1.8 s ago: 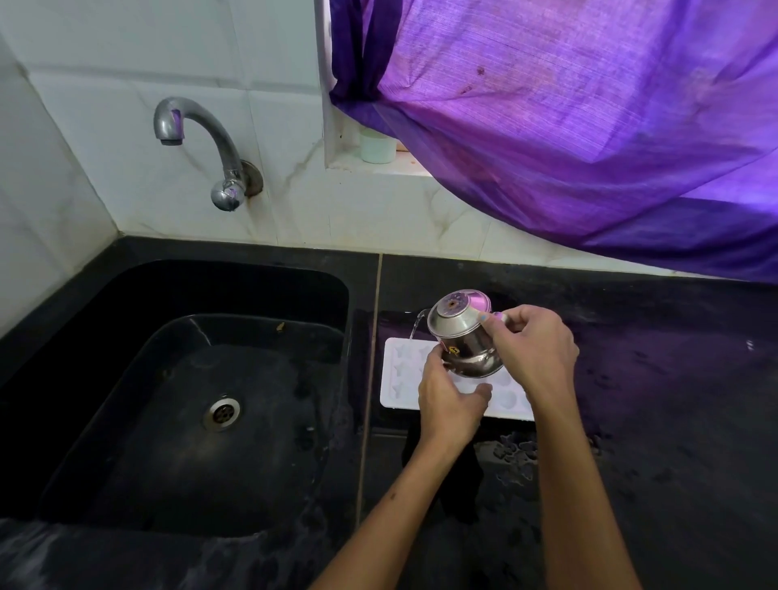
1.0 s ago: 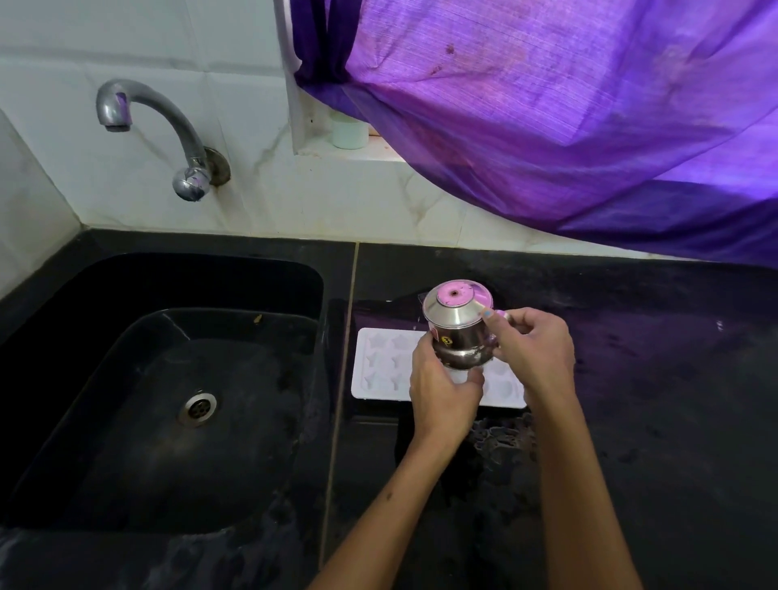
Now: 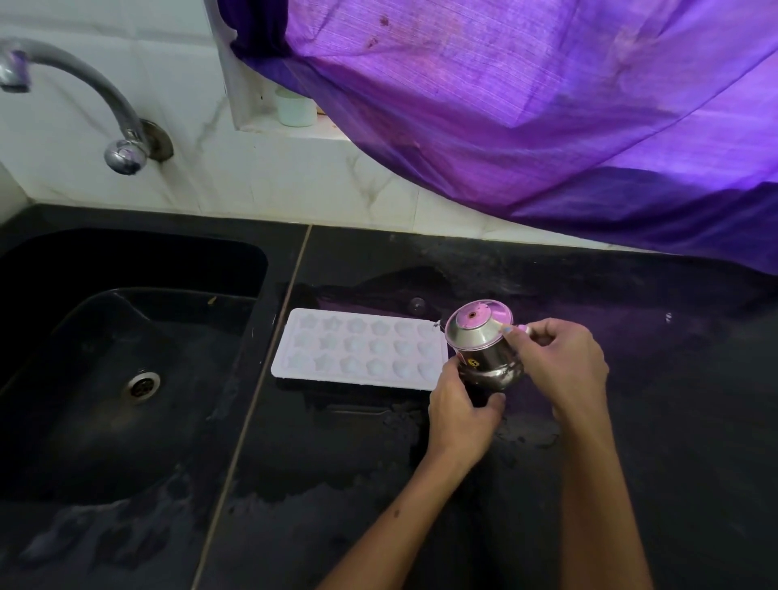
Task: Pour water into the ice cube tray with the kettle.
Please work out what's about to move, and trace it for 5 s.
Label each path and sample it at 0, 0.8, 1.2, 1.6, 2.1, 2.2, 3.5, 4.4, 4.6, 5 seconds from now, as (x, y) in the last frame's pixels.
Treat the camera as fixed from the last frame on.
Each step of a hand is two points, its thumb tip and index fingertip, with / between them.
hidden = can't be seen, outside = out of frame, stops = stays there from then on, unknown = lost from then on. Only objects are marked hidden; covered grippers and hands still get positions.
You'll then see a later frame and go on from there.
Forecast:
small steel kettle: (485, 344) (494, 342) (485, 340) (469, 340) (466, 340) (465, 338) (438, 335) (415, 316) (409, 318) (406, 323)
left hand: (503, 394)/(477, 355) (513, 392)/(487, 349) (502, 395)/(476, 348) (491, 390)/(460, 351) (489, 388)/(459, 351) (490, 387)/(460, 350) (448, 393)/(426, 349) (424, 374)/(404, 323) (421, 376)/(402, 328) (418, 383)/(399, 335)
right hand: (507, 322)/(513, 340) (516, 323)/(523, 343) (508, 317)/(516, 339) (488, 317)/(495, 336) (485, 316)/(491, 334) (485, 316)/(493, 334) (454, 309)/(462, 328) (433, 297)/(438, 313) (425, 299)/(429, 311) (419, 302)/(422, 313)

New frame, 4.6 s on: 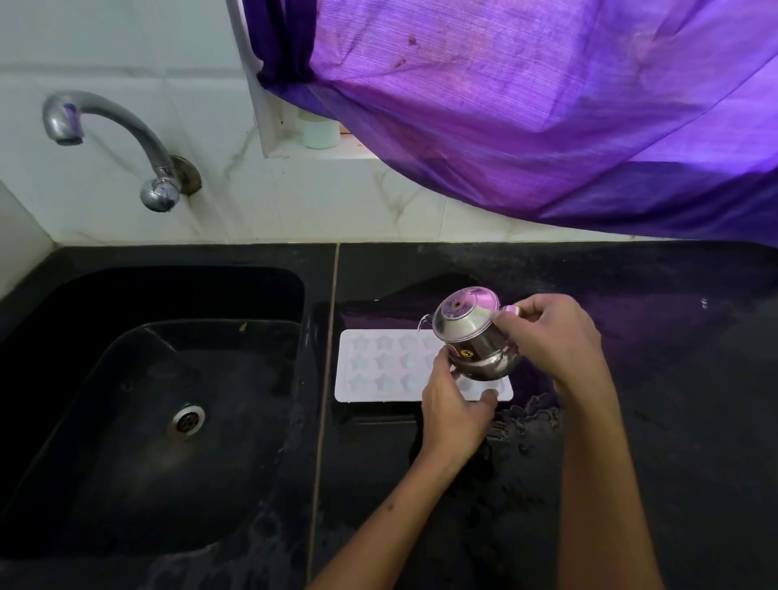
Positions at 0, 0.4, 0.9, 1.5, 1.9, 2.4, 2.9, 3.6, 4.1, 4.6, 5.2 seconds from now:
small steel kettle: (477, 333) (475, 339) (476, 337) (447, 336) (446, 340) (444, 333) (420, 336) (418, 340) (458, 336) (555, 364) (566, 375)
left hand: (493, 389)/(465, 342) (491, 397)/(463, 349) (487, 395)/(456, 343) (465, 394)/(432, 347) (465, 398)/(432, 351) (458, 393)/(424, 344) (445, 393)/(412, 349) (441, 396)/(408, 351) (472, 399)/(434, 345) (568, 430)/(536, 376) (585, 435)/(550, 387)
right hand: (496, 314)/(501, 325) (491, 318)/(498, 328) (498, 314)/(503, 334) (461, 313)/(467, 329) (460, 316)/(466, 331) (459, 308)/(467, 324) (432, 306)/(438, 322) (428, 312)/(435, 329) (473, 317)/(483, 332) (570, 345)/(585, 359) (578, 353)/(597, 367)

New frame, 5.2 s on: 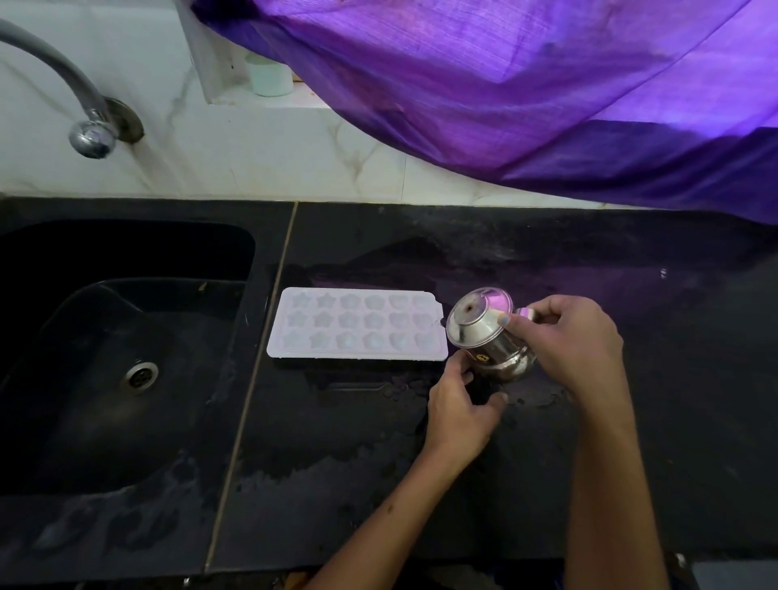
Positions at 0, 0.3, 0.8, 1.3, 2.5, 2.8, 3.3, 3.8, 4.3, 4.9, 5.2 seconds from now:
small steel kettle: (491, 333) (491, 331) (492, 324) (464, 317) (449, 315) (444, 313) (422, 310) (404, 312) (404, 310) (380, 308) (369, 305)
left hand: (506, 393)/(480, 347) (505, 389)/(480, 344) (498, 385)/(469, 333) (476, 377)/(446, 330) (468, 371)/(438, 331) (461, 366)/(425, 322) (444, 364)/(409, 322) (433, 364)/(399, 326) (431, 364)/(397, 322) (410, 364)/(380, 324) (403, 362)/(374, 324)
right hand: (499, 310)/(517, 325) (499, 309)/(516, 321) (503, 304)/(518, 317) (476, 293)/(489, 308) (457, 291)/(472, 303) (453, 288)/(468, 299) (431, 282)/(445, 294) (409, 285)/(421, 293) (410, 280)/(422, 292) (384, 280)/(399, 288) (370, 280)/(389, 290)

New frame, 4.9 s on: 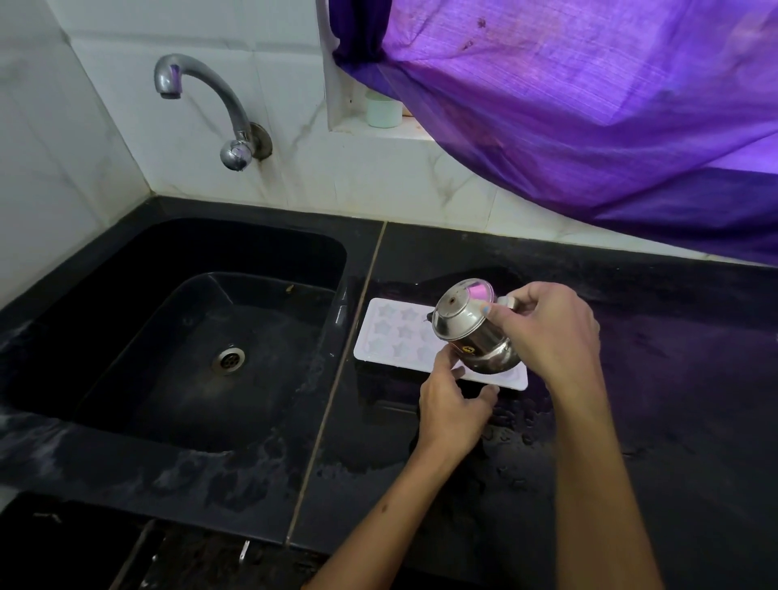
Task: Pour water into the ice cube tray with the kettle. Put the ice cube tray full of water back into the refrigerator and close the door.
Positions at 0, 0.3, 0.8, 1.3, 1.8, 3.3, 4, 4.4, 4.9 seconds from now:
small steel kettle: (475, 326) (465, 322) (467, 319) (451, 312) (437, 314) (436, 235) stops
white ice cube tray: (441, 344) (441, 344) (441, 344) (441, 344) (441, 344) (441, 344) (441, 344) (441, 342) (391, 350)
left hand: (494, 386)/(466, 342) (487, 382)/(460, 342) (484, 379)/(457, 335) (466, 370)/(440, 327) (456, 373)/(433, 333) (419, 241)/(414, 226) (378, 268)/(366, 262) (365, 326)/(369, 330) (305, 359)/(310, 353)
right hand: (484, 300)/(498, 309) (471, 298)/(488, 310) (477, 294)/(489, 305) (459, 285)/(473, 298) (443, 288)/(459, 300) (459, 230)/(458, 232) (502, 286)/(506, 294) (518, 350)/(528, 364) (469, 341)/(470, 343)

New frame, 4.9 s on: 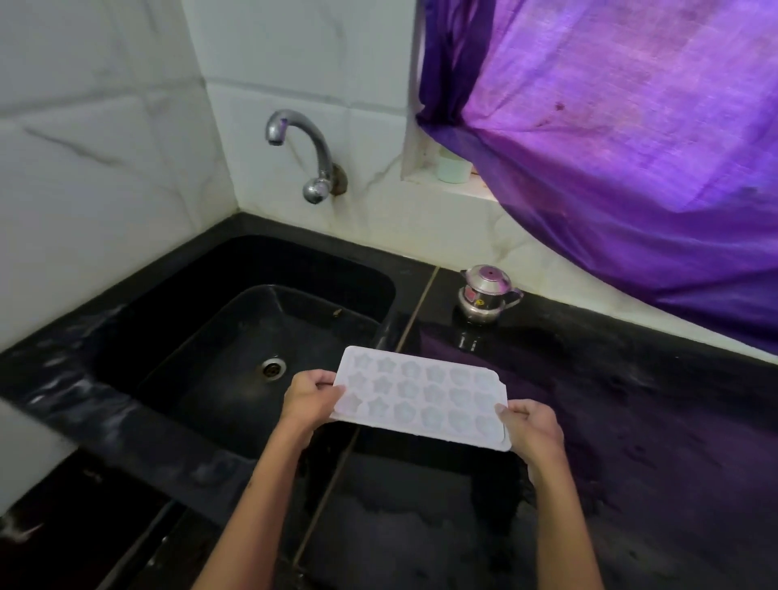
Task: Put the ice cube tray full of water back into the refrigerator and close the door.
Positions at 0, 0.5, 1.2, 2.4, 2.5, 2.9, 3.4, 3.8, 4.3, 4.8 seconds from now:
white ice cube tray: (421, 397) (206, 431) outside hidden hidden hidden hidden hidden hidden hidden
left hand: (340, 389)/(345, 384) (59, 484)/(59, 475) outside unknown
right hand: (500, 404)/(500, 407) (308, 392)/(310, 393) outside unknown

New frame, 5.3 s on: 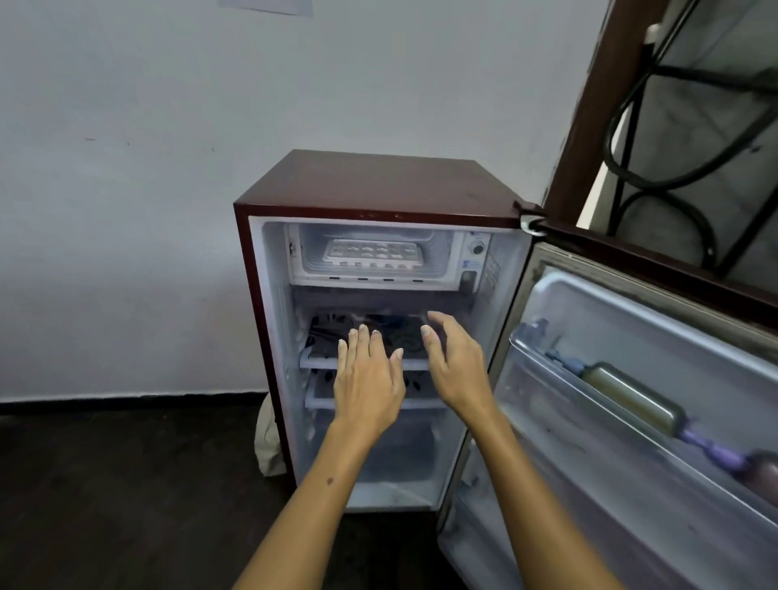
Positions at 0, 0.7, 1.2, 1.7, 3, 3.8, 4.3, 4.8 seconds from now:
maroon refrigerator door: (632, 456) (632, 456) (595, 456) (578, 466) (437, 408) (427, 381) (427, 372) (436, 361)
left hand: (394, 346)/(372, 326) (581, 511)/(534, 441) outside outside (333, 502)/(318, 416) (250, 326)/(237, 273) (249, 279)/(237, 236) (258, 256)/(248, 215)
right hand: (426, 325)/(429, 311) (686, 505)/(689, 455) outside outside (388, 544)/(383, 543) (229, 392)/(273, 390) (228, 343)/(257, 343) (235, 311)/(267, 311)

